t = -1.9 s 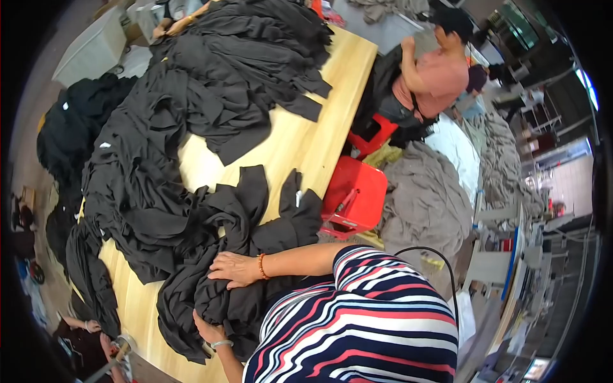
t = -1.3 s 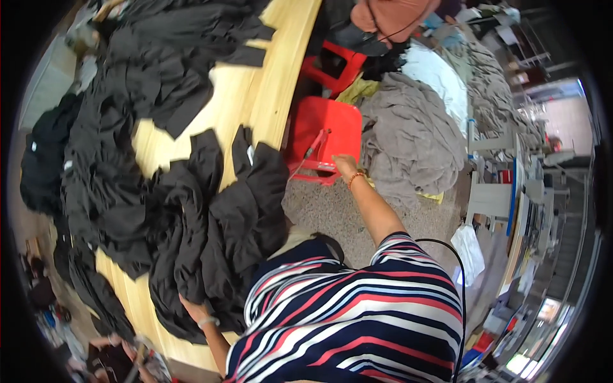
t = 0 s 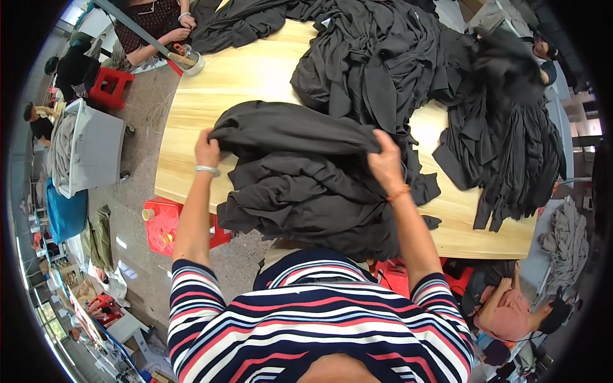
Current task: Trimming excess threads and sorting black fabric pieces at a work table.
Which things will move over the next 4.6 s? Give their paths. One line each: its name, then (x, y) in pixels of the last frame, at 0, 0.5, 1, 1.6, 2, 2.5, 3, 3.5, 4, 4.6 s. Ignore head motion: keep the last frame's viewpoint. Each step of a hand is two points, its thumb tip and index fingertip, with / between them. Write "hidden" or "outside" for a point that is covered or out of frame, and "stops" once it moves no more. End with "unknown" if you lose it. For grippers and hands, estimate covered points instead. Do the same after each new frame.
black garment: (295, 129) (355, 164) (359, 160) (370, 165) (371, 161) (363, 161) (387, 166) (401, 173) stops
left hand: (214, 138)/(214, 130) (272, 199)/(269, 181) (263, 169)/(263, 162) (324, 188)/(327, 183) (325, 191)/(330, 177) (334, 201)/(333, 198) (319, 183)/(309, 188) (323, 175)/(331, 171) (321, 172)/(320, 169) (322, 184)/(326, 181)
right hand: (370, 147)/(372, 130) (444, 196)/(453, 175) (331, 187)/(332, 179) (334, 191)/(337, 186) (342, 185)/(346, 183) (347, 187)/(348, 184) (331, 194)/(334, 188) (330, 184)/(334, 179) (330, 181)/(334, 179) (333, 182)/(335, 184)

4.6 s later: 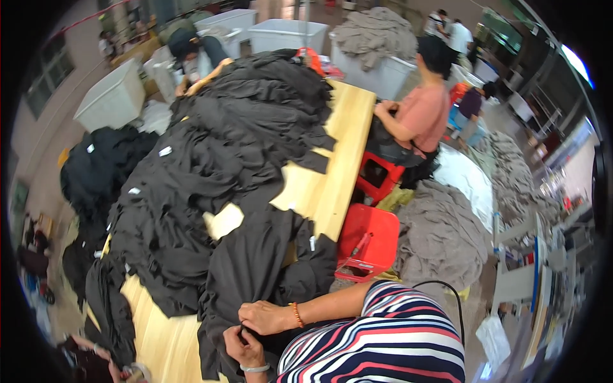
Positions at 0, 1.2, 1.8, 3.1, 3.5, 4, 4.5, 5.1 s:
black garment: (249, 263) (235, 282) (219, 298) (222, 306) (219, 303) (225, 287) (228, 281) (224, 287)
left hand: (243, 332)/(241, 329) (242, 346)/(239, 344) (254, 329)/(229, 322) (250, 332)/(245, 328) (251, 332)/(247, 328) (235, 329)/(237, 331) (233, 331)/(231, 332) (234, 337)/(227, 335)
right hand: (245, 322)/(247, 320) (244, 344)/(243, 342) (219, 317)/(222, 318) (218, 305)/(219, 305) (225, 316)/(225, 315) (228, 323)/(228, 322) (233, 327)/(228, 323) (236, 331)/(230, 328)

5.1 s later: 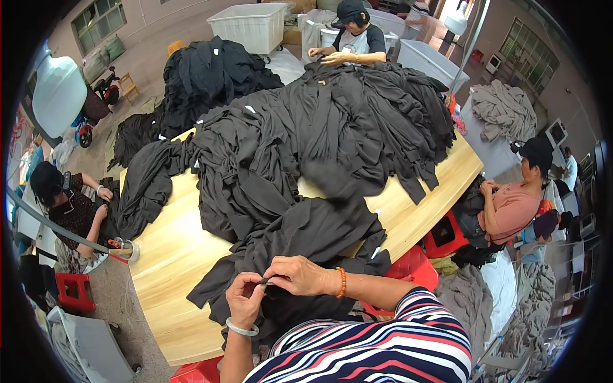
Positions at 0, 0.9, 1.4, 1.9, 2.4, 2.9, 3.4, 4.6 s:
black garment: (292, 237) (292, 239) (292, 237) (291, 237) (288, 244) (273, 251) (273, 249) (265, 260)
left hand: (264, 284)/(260, 279) (268, 287)/(264, 281) (266, 291)/(260, 280) (257, 289)/(258, 282) (263, 294)/(259, 288) (263, 287)/(259, 286) (253, 281)/(261, 284) (277, 281)/(273, 275)
right hand: (273, 281)/(270, 275) (275, 284)/(277, 278) (275, 281)/(281, 272) (277, 275)/(276, 266) (267, 290)/(264, 285) (267, 279)/(268, 280) (264, 277)/(266, 278) (263, 241)/(264, 238)

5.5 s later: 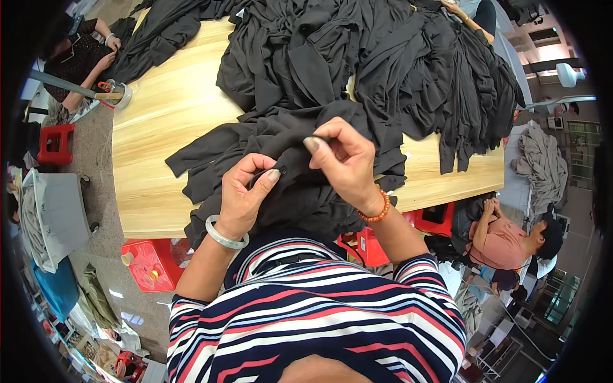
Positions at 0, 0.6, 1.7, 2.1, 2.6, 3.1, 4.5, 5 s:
black garment: (292, 142) (311, 132) (343, 143) (346, 149) (346, 153) hidden hidden hidden
small bundle of black garments: (302, 211) (302, 211) (302, 211) (302, 211) (302, 211) hidden (278, 187) (264, 201)
left hand: (278, 172)/(278, 169) (279, 167)/(278, 164) (265, 167)/(267, 159) (258, 169)/(254, 162) (253, 170)/(250, 168) (256, 178)/(252, 170) (236, 209)/(236, 224) (254, 226)/(259, 221)
right hand: (307, 147)/(309, 144) (296, 169)/(296, 161) (279, 179)/(281, 172) (269, 181)/(270, 176) (269, 181)/(273, 175) (276, 190)/(277, 184) (319, 190)/(314, 147) (282, 184)/(264, 150)

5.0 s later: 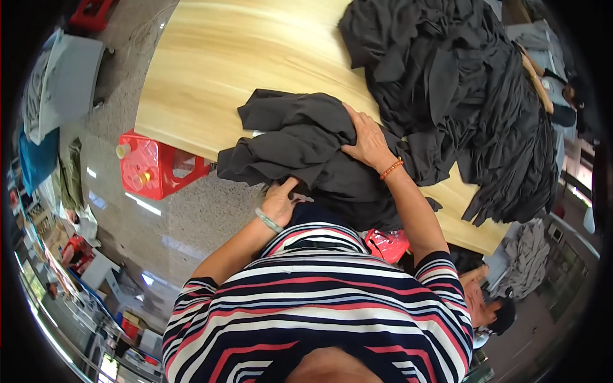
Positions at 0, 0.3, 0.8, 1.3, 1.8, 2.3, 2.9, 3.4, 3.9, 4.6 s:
small bundle of black garments: (316, 153) (330, 128) (332, 124) (328, 142) (320, 130) (314, 130) (182, 62) outside outside outside
large pile of black garments: (417, 67) (417, 67) (417, 67) (417, 67) (417, 67) (417, 67) (417, 67) (417, 67) (417, 67) (415, 45)
left hand: (296, 175)/(300, 171) (289, 123)/(281, 103) (304, 142)/(284, 135) (210, 123)/(207, 101) (305, 109)/(286, 102) (216, 181)/(239, 135) (55, 67)/(77, 27) outside outside (338, 48)/(336, 31)
right hand: (345, 147)/(346, 106) (364, 116)/(364, 98) (328, 83)/(354, 65) (378, 85)/(373, 66) (325, 101)/(333, 79) (314, 207)/(288, 146) (287, 175)/(275, 158) (363, 113)/(363, 101) (450, 105)/(464, 110) (396, 108)/(425, 106)

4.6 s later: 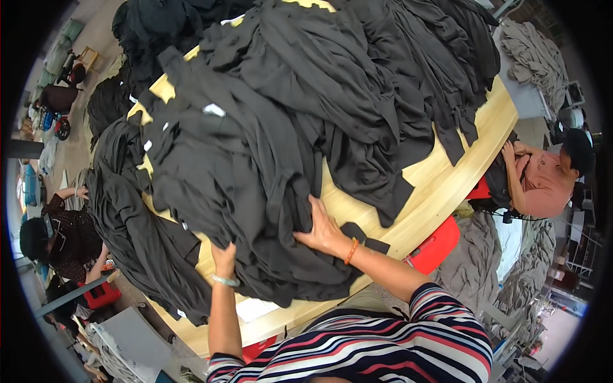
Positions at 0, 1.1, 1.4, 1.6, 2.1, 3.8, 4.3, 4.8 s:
large pile of black garments: (244, 177) (271, 169) (291, 191) (306, 191) (314, 178) (317, 220) (324, 211) (304, 191)
left hand: (232, 239)/(218, 225) (200, 223)/(206, 214) (213, 202)/(213, 184) (226, 182)/(222, 161) (229, 167)/(219, 150) (273, 290)/(294, 285) (276, 300)/(283, 287) (194, 239)/(203, 235)
right hand: (295, 234)/(311, 192) (323, 211)/(317, 190) (312, 277)/(312, 267) (297, 292)/(300, 291) (284, 313)/(289, 315) (417, 258)/(401, 260) (426, 196)/(405, 189) (396, 151)/(384, 148)

